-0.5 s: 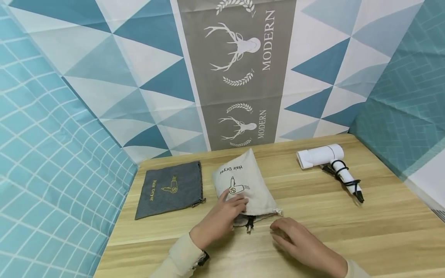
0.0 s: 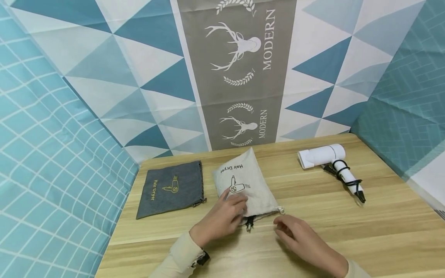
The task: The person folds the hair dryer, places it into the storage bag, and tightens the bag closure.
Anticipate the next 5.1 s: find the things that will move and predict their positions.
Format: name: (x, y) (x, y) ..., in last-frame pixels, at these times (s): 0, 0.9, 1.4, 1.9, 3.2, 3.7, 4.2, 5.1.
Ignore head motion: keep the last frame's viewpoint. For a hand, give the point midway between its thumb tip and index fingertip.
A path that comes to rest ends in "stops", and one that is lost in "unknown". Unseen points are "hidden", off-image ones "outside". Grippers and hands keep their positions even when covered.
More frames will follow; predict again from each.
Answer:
left hand: (239, 214) (219, 229) (211, 232) (203, 235) (193, 239) (213, 222) (235, 223) (271, 207)
right hand: (271, 229) (280, 218) (295, 212) (303, 212) (322, 211) (327, 196) (331, 188) (344, 170)

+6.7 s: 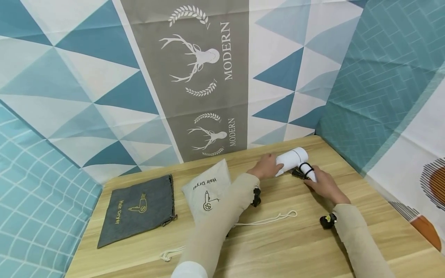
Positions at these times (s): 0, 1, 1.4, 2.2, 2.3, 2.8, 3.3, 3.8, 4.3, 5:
white folding hair dryer: (298, 162) (294, 162) (286, 162) (265, 165) (263, 166) (252, 174) (244, 181) (242, 202) (227, 229) (219, 233)
left hand: (277, 159) (275, 164) (270, 160) (259, 159) (257, 161) (247, 169) (235, 174) (234, 194) (225, 206) (215, 215)
right hand: (305, 175) (303, 175) (299, 172) (283, 173) (281, 174) (270, 182) (267, 184) (257, 201) (240, 228) (235, 229)

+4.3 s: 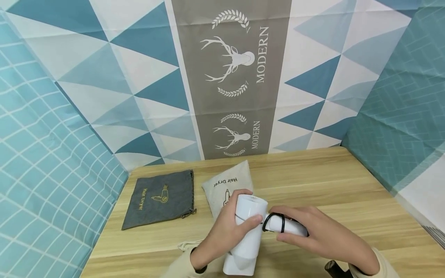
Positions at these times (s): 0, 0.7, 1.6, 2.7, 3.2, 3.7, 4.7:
white folding hair dryer: (255, 226) (249, 228) (247, 226) (248, 231) (247, 233) (248, 235) (252, 241)
left hand: (253, 204) (246, 211) (242, 209) (239, 213) (239, 216) (238, 218) (240, 226)

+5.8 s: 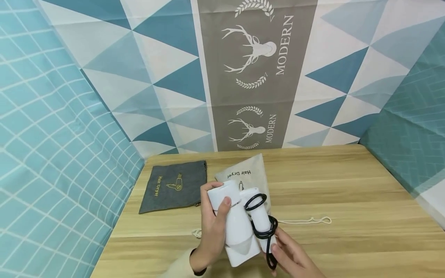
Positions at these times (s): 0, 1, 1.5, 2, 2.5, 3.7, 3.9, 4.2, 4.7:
white folding hair dryer: (245, 222) (257, 209) (256, 211) (254, 212) (256, 210) (262, 207) (255, 213) (246, 224) (240, 235)
dark gray drawstring bag: (175, 186) (173, 185) (175, 191) (176, 193) (192, 194) (216, 207) (215, 205) (212, 203) (206, 197)
left hand: (222, 192) (204, 181) (202, 195) (195, 185) (203, 185) (219, 193) (218, 189) stops
right hand: (265, 240) (280, 227) (275, 230) (272, 229) (274, 228) (281, 228) (275, 231) (265, 240) (256, 250)

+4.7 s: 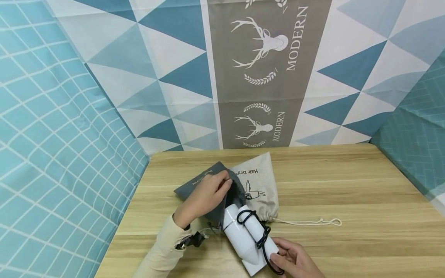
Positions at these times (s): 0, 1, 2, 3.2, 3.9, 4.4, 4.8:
white folding hair dryer: (248, 237) (246, 231) (251, 234) (248, 239) (241, 239) (237, 240) (237, 231)
dark gray drawstring bag: (213, 197) (214, 202) (216, 207) (218, 215) stops
left hand: (226, 186) (225, 198) (231, 207) (235, 221) (232, 222) (230, 219) (228, 224)
right hand: (266, 253) (270, 253) (270, 246) (262, 243) (262, 252) (247, 250) (251, 235)

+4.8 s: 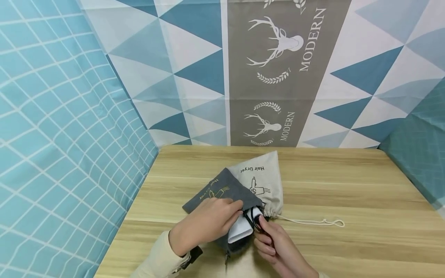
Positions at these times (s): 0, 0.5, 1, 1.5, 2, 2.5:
left hand: (235, 217) (237, 216) (242, 210) (240, 220) (237, 215) (227, 215)
right hand: (257, 228) (247, 228) (238, 215) (235, 225) (240, 222) (229, 219)

